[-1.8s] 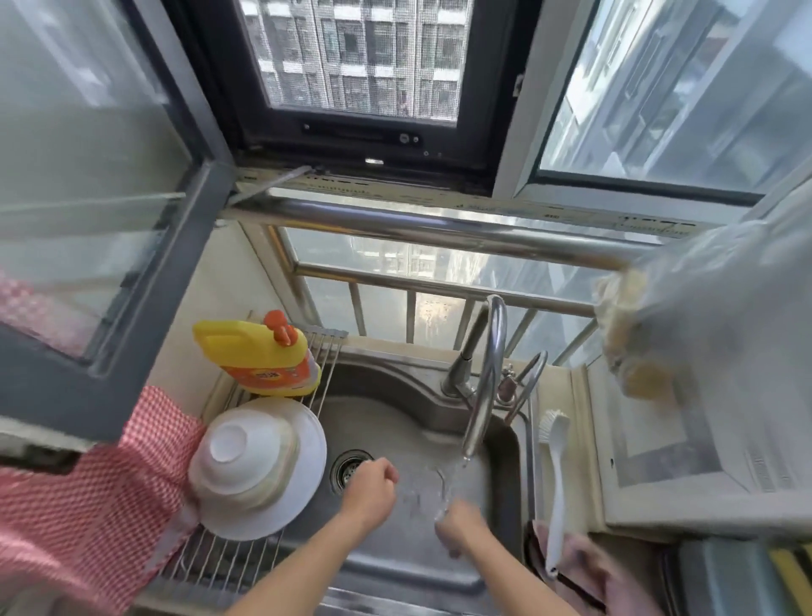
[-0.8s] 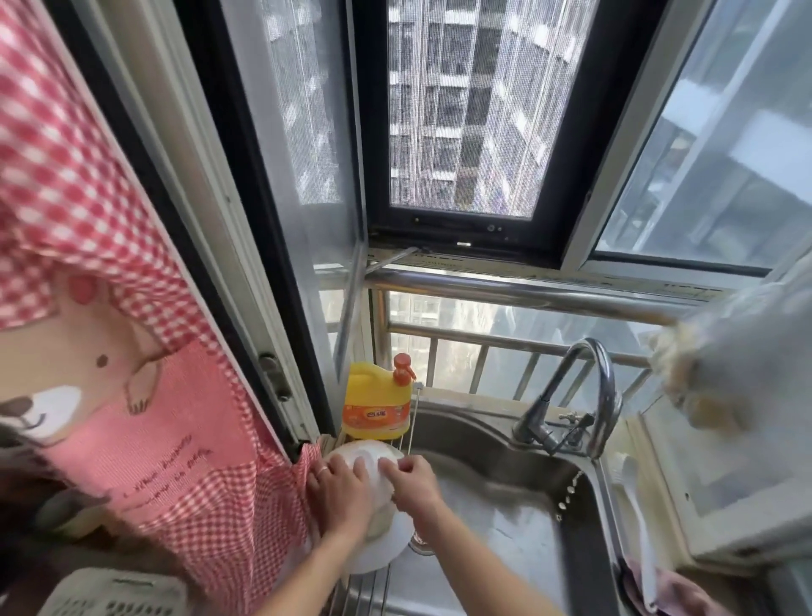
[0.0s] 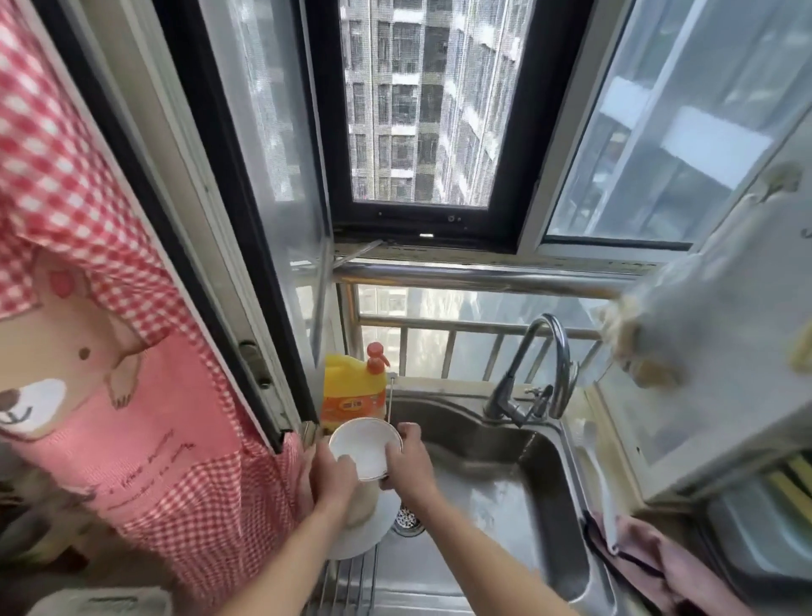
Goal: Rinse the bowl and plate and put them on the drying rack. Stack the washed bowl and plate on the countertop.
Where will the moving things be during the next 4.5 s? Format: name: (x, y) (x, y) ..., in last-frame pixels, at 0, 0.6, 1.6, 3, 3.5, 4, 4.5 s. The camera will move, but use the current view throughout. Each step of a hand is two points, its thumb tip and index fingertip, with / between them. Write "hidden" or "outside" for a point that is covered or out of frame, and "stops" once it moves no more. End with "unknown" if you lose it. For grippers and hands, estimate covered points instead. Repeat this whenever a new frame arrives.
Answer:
small white bowl: (364, 448) (582, 569) outside hidden hidden hidden outside
stack of square pastel dishes: (363, 503) (363, 503) (363, 503) (362, 473) (363, 478) (429, 481) (468, 492)
left hand: (344, 462)/(331, 445) (556, 565)/(563, 561) outside (337, 456)/(320, 462) (339, 466)/(321, 478) (414, 444)/(395, 477) (449, 456)/(432, 484)
right hand: (390, 445)/(393, 434) (613, 585)/(613, 571) outside (372, 448)/(392, 457) (371, 463)/(393, 476) (444, 447)/(449, 475) (487, 461)/(491, 490)

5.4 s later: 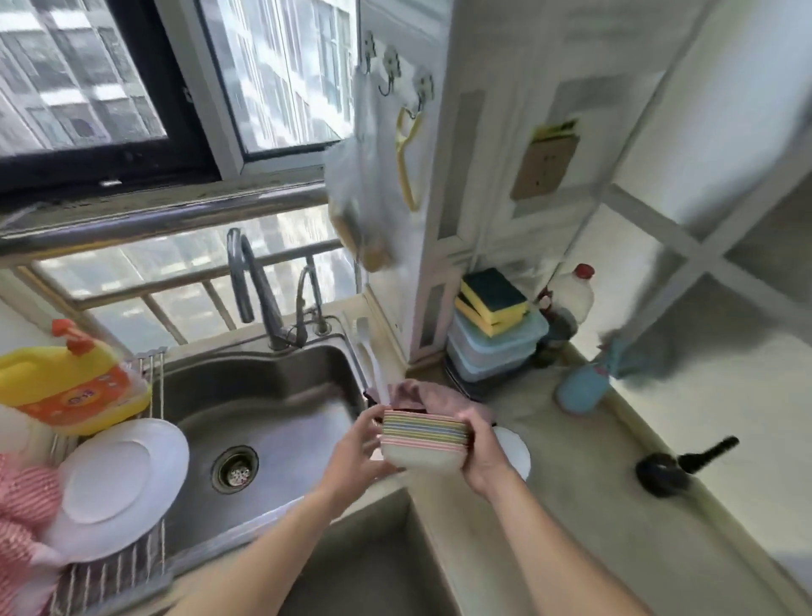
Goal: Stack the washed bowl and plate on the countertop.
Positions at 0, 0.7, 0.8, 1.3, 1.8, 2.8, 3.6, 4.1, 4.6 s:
stack of square pastel dishes: (425, 439) (557, 457) (569, 455) (575, 460) (576, 447) stops
round white plates: (112, 486) (112, 486) (112, 486) (112, 486) (112, 486) (144, 482) (252, 400) (258, 400) (277, 406)
left hand: (399, 467)/(394, 413) (536, 454)/(536, 429) (543, 453)/(554, 425) (553, 453)/(574, 426) (406, 425)/(422, 404) (85, 497)/(67, 485) (200, 407)/(195, 416) (202, 406)/(200, 411) (212, 420)/(200, 419)
right hand: (458, 412)/(437, 419) (586, 479)/(583, 455) (595, 481)/(593, 460) (599, 482)/(614, 466) (476, 400)/(467, 393) (178, 441)/(189, 452) (276, 364)/(285, 372) (284, 362)/(292, 372) (318, 377)/(304, 383)

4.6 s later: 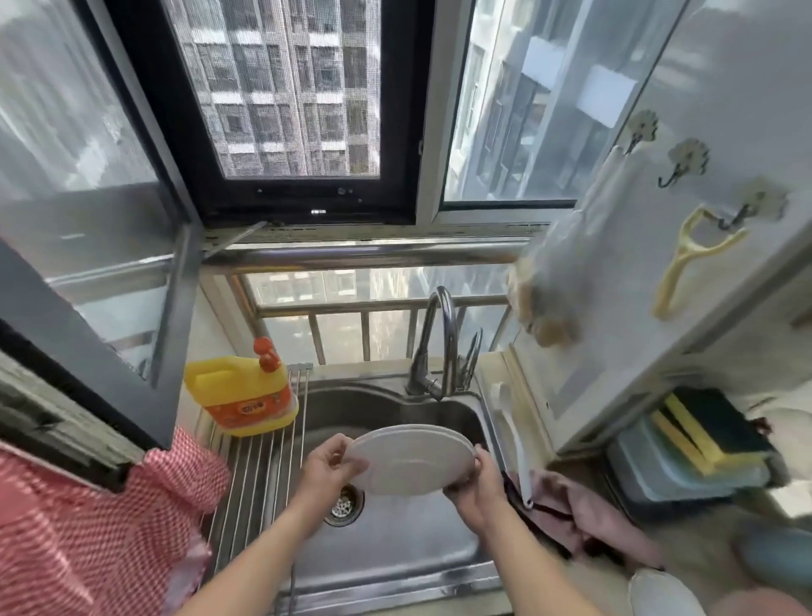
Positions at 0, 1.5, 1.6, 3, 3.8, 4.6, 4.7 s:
small white bowl: (664, 597) (664, 597) (664, 597) (664, 597) (664, 597) (664, 597) outside
stack of square pastel dishes: (759, 603) (759, 603) (759, 603) outside outside outside outside
round white plates: (410, 460) outside outside outside stops
left hand: (366, 472)/(357, 468) outside outside outside/(742, 605) outside outside/(619, 609) outside
right hand: (469, 451)/(457, 455) outside outside outside outside outside outside

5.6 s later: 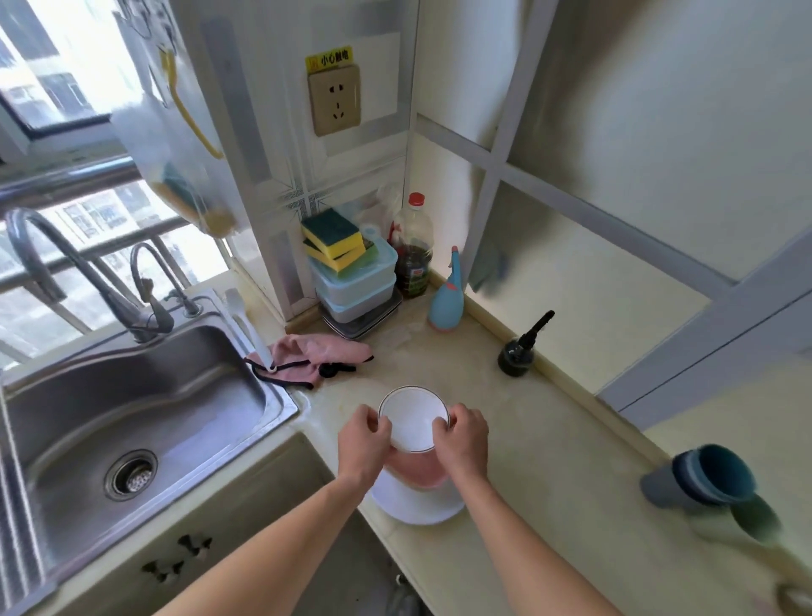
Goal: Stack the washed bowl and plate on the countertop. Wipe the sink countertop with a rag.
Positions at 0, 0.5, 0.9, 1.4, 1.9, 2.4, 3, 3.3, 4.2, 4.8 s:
small white bowl: (414, 418) (414, 447) (420, 436) (401, 392) (403, 387) (403, 387) hidden hidden hidden hidden
stack of square pastel dishes: (416, 467) (416, 467) (421, 392) (402, 353) (401, 357) (401, 357) hidden hidden hidden hidden
round white plates: (416, 500) (416, 500) (419, 479) (405, 433) (387, 417) (387, 417) hidden hidden hidden hidden
white dish brush: (250, 326) (250, 326) (250, 326) (250, 326) (250, 326) (250, 326) (239, 319) (246, 321) (161, 353) (162, 303)
left hand: (381, 421)/(380, 431) (354, 450)/(354, 457) (366, 459)/(364, 461) (345, 421)/(352, 416) (292, 436)/(301, 429) (105, 492)/(127, 477) (49, 436)/(68, 420) (47, 417)/(70, 402) (141, 366)/(146, 370) (163, 342)/(159, 343)
right hand: (440, 423)/(446, 429) (463, 432)/(472, 436) (473, 428)/(466, 418) (460, 399)/(449, 383) (456, 369)/(455, 368) (238, 405)/(234, 402) (243, 343)/(246, 333) (256, 342)/(260, 336) (116, 339)/(128, 366) (150, 326)/(156, 328)

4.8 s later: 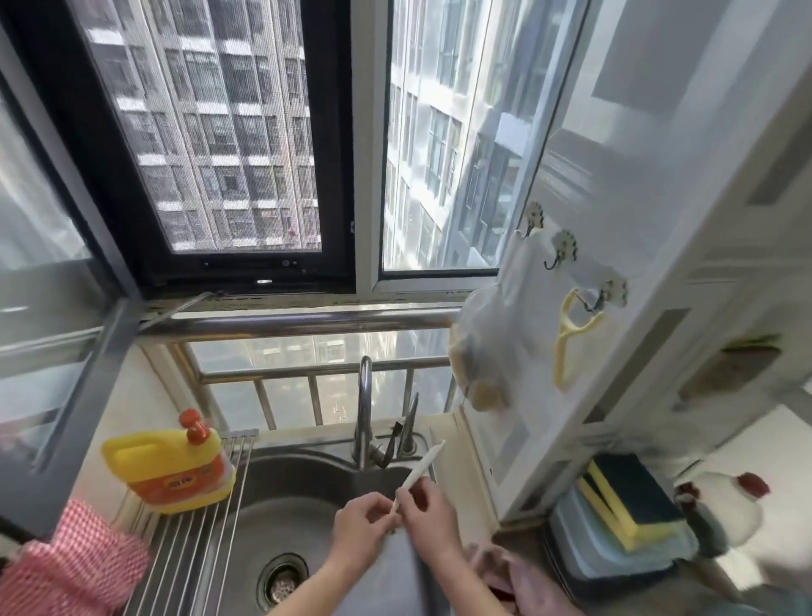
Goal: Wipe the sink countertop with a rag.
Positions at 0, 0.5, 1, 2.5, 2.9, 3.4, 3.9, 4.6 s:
white dish brush: (416, 474) (440, 441) (500, 324) (522, 302) (521, 309) (514, 325) stops
yellow detergent bottle: (171, 469) (171, 469) (171, 469) (171, 469) (171, 469) (171, 469) (200, 463) (242, 459)
left hand: (402, 520)/(400, 521) (367, 523)/(386, 520) (441, 417)/(460, 419) (403, 346)/(414, 341) (473, 304)/(481, 307) (349, 338)/(361, 334) (153, 437)/(143, 392) (205, 462)/(205, 440)
right hand: (398, 495)/(401, 499) (429, 456)/(426, 464) (493, 342)/(483, 350) (517, 321)/(513, 321) (518, 328)/(511, 335) (419, 380)/(430, 339) (224, 417)/(207, 399) (274, 483)/(269, 472)

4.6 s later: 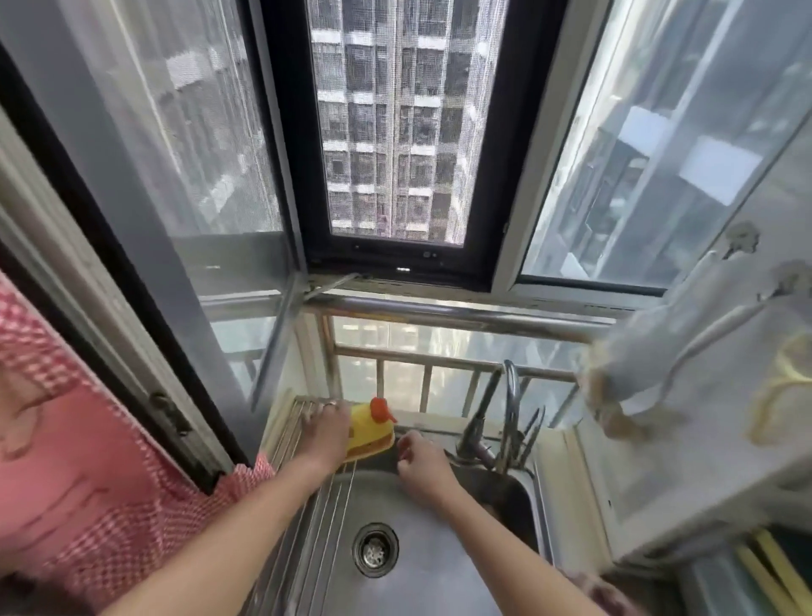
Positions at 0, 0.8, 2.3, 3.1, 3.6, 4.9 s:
yellow detergent bottle: (363, 431) (555, 551) (592, 484) stops
pink rag with black trim: (606, 594) (606, 594) (592, 598) (532, 600) outside outside
left hand: (343, 427)/(343, 407) (521, 527)/(546, 461) outside outside outside/(331, 582) (322, 611)/(331, 566)
right hand: (404, 463)/(398, 451) (557, 568)/(577, 561) outside/(622, 607) outside outside outside

